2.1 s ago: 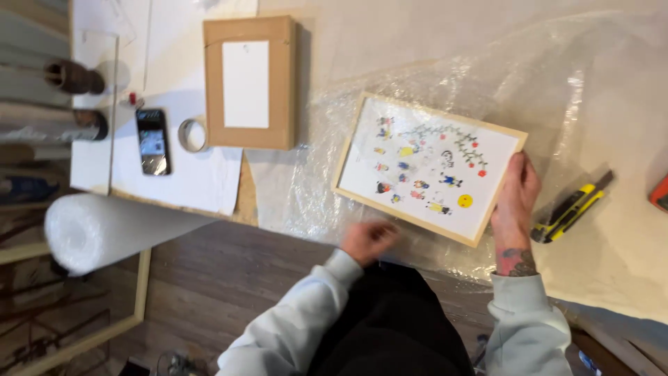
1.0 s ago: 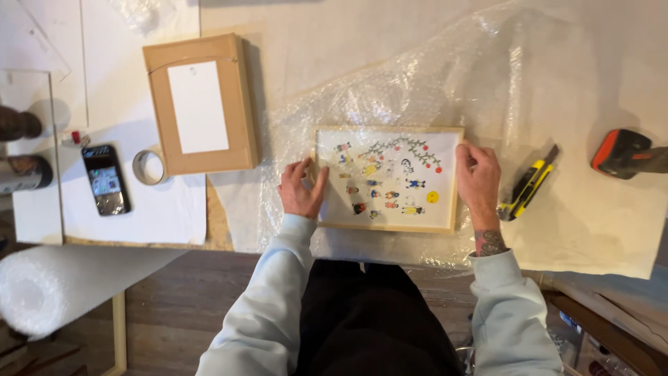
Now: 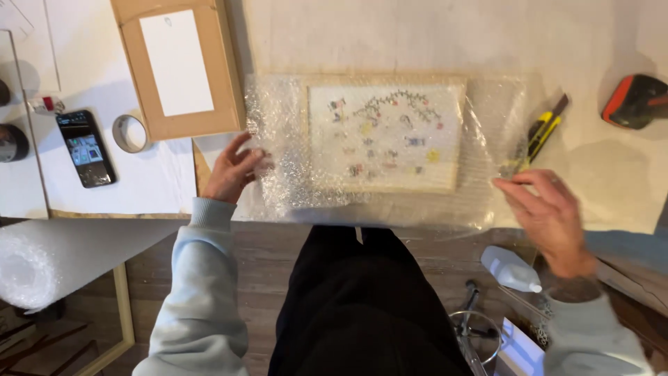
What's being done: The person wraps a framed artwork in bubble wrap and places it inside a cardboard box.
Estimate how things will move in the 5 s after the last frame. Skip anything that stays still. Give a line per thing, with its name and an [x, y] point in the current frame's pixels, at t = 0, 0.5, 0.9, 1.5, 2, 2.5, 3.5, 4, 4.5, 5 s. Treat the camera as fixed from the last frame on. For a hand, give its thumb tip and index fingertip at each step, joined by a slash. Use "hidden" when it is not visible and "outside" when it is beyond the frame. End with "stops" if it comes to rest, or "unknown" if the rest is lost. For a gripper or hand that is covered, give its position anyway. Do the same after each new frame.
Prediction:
wood-framed colorful illustration: [384, 136] [384, 136] [384, 136] [384, 136] [384, 136] [394, 145] [402, 136] [396, 126] stops
clear bubble wrap sheet: [381, 151] [387, 148] [388, 150] [393, 157] [393, 157] [394, 155] [403, 153] [397, 145] [395, 145] [393, 150]
left hand: [259, 156]/[254, 136] [276, 170]/[262, 152] [267, 176]/[256, 159] [336, 223]/[335, 212] [320, 213]/[306, 195] [324, 199]/[310, 177] [324, 193]/[310, 173] [372, 214]/[367, 205] [372, 184]/[365, 179] [368, 176]/[365, 173]
right hand: [512, 193]/[499, 179] [510, 217]/[524, 210] [525, 221]/[529, 219] [463, 234]/[477, 222] [451, 206]/[467, 187] [453, 201]/[472, 187] [471, 193]/[485, 178] [471, 186]/[486, 171] [468, 189]/[480, 173] [488, 179]/[500, 163]

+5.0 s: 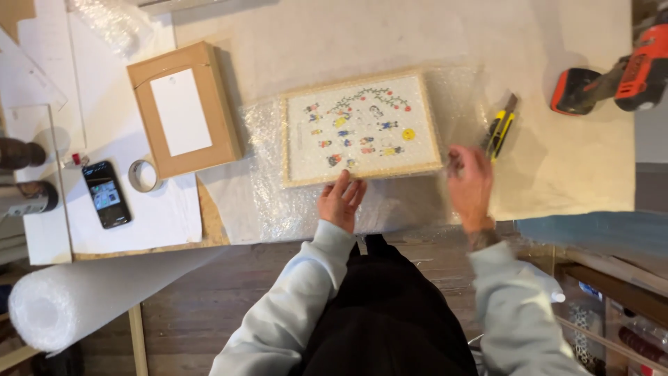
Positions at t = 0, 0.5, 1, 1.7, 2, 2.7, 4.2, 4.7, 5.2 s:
wood-framed colorful illustration: [360, 127] [360, 127] [364, 130] stops
left hand: [345, 173]/[345, 173] [347, 177]/[349, 179] [337, 183]/[338, 183] [280, 210]/[279, 196] [268, 195]/[261, 186] [277, 203]/[280, 203] [302, 188]/[304, 189] [308, 193]/[304, 190] [309, 193]/[302, 193]
right hand: [450, 163]/[455, 146] [424, 202]/[418, 196] [430, 167]/[430, 171] [436, 166]/[435, 172] [434, 169]/[434, 174] [436, 169]/[437, 174] [436, 167]/[434, 170] [436, 170]/[436, 171] [434, 175]/[441, 170]

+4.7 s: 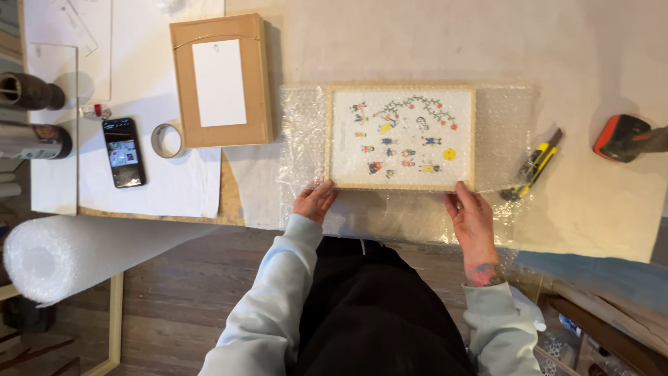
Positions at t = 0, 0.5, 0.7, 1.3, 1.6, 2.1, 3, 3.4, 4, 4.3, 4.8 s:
clear bubble wrap sheet: [403, 160] [403, 161] [404, 162] [404, 162] [402, 164] [378, 160] stops
brown-backed frame with white label: [220, 82] [220, 82] [220, 82] [220, 82] [220, 82] [220, 82] [214, 82] [362, 132] [403, 141] [400, 140] [396, 136]
left hand: [326, 186]/[322, 182] [326, 186]/[318, 184] [327, 185]/[318, 186] [327, 185]/[321, 184] [329, 187]/[322, 187] [244, 184]/[230, 182] [219, 141]/[204, 141] [305, 160]/[277, 132] [343, 153]/[328, 125] [342, 153]/[329, 125] [338, 151]/[327, 122]
right hand: [462, 187]/[461, 188] [459, 192]/[466, 188] [459, 191]/[469, 191] [458, 191]/[469, 190] [461, 191]/[471, 193] [437, 169]/[449, 158] [183, 17]/[202, 8] [412, 124]/[430, 116] [447, 153]/[459, 150] [451, 147]/[460, 146] [453, 146]/[458, 147]

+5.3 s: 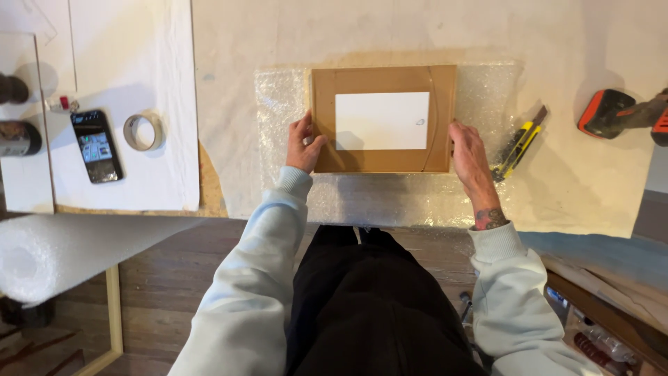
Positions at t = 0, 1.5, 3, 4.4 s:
clear bubble wrap sheet: [384, 146] [395, 196] [387, 137] [383, 136]
left hand: [323, 138]/[310, 110] [291, 237]/[289, 232] [261, 108]/[236, 99] [319, 84]/[318, 67]
right hand: [454, 123]/[450, 121] [495, 263]/[505, 243] [502, 99]/[504, 95] [447, 96]/[453, 88]

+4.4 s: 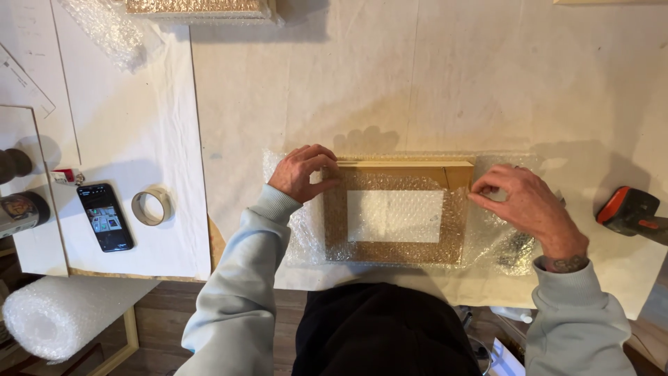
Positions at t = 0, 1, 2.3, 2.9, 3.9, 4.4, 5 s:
clear bubble wrap sheet: [399, 214] [397, 210] [385, 201] stops
brown-backed frame with white label: [395, 215] [395, 215] [395, 215] [385, 208] [361, 204] [203, 220] [210, 203]
left hand: [335, 183]/[334, 167] [332, 174]/[328, 168] [338, 327]/[324, 305] [323, 198]/[314, 186] [320, 229]/[285, 208] [239, 260]/[220, 262] [247, 252]/[225, 252]
right hand: [472, 201]/[478, 191] [454, 193]/[461, 186] [447, 348]/[450, 330] [432, 217]/[436, 206] [408, 204]/[426, 191] [182, 182]/[192, 151] [184, 171]/[193, 141]

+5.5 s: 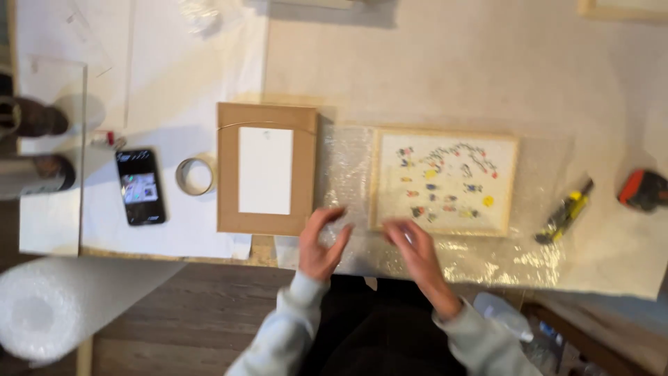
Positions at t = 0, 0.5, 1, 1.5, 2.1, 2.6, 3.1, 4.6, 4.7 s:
wood-framed colorful illustration: [444, 183] [444, 183] [444, 183] [444, 183] [442, 171] [460, 172] [473, 165] [446, 176] [445, 176]
clear bubble wrap sheet: [444, 204] [444, 204] [444, 204] [444, 184] [448, 187] [485, 189] [472, 185] [438, 150] [438, 150]
left hand: [347, 229]/[338, 210] [406, 229]/[416, 222] [409, 227]/[421, 220] [406, 227]/[417, 222] [427, 228]/[434, 224] [471, 174]/[468, 166] [469, 211]/[477, 209] [389, 185]/[381, 159] [389, 184]/[380, 158]
right hand: [389, 231]/[383, 223] [473, 236]/[464, 225] [487, 221]/[480, 220] [504, 213]/[500, 216] [518, 214]/[511, 215] [543, 230]/[509, 204] [538, 230]/[518, 204] [495, 139]/[492, 121] [494, 139]/[492, 121]

